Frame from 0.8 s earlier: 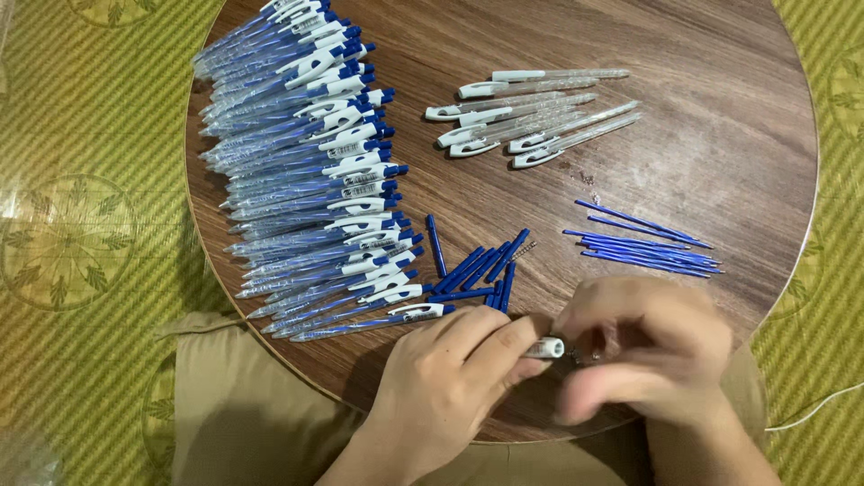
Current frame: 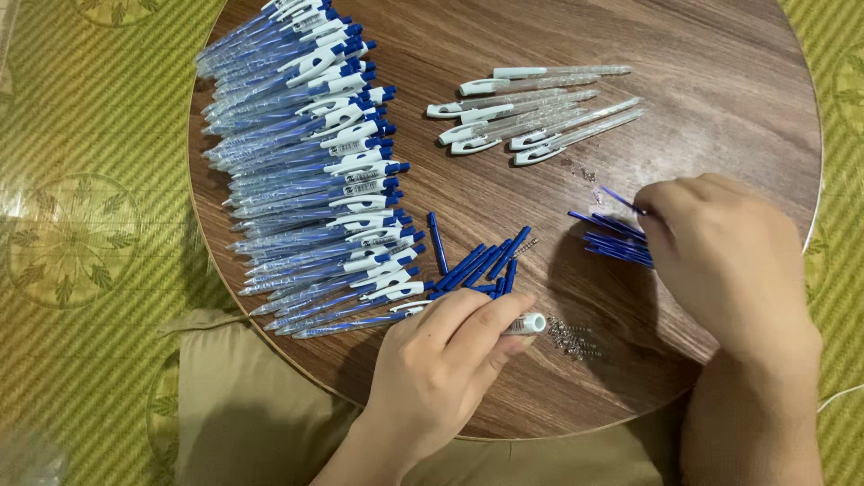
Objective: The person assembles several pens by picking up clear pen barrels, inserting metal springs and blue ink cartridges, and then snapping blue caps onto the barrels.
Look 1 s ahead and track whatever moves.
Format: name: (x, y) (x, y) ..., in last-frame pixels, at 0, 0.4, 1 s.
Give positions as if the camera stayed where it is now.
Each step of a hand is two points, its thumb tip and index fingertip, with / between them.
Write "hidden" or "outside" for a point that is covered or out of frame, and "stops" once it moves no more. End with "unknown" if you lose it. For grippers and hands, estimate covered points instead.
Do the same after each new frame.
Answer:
clear pen barrel with white clip end: (520, 324) (516, 324) (475, 314)
blue ink cartridge: (632, 207) (681, 293) hidden
left hand: (523, 334)/(527, 301) (521, 334)/(525, 301) (476, 324)/(486, 284)
right hand: (651, 221)/(654, 216) (646, 312)/(669, 295) (525, 290)/(503, 287)

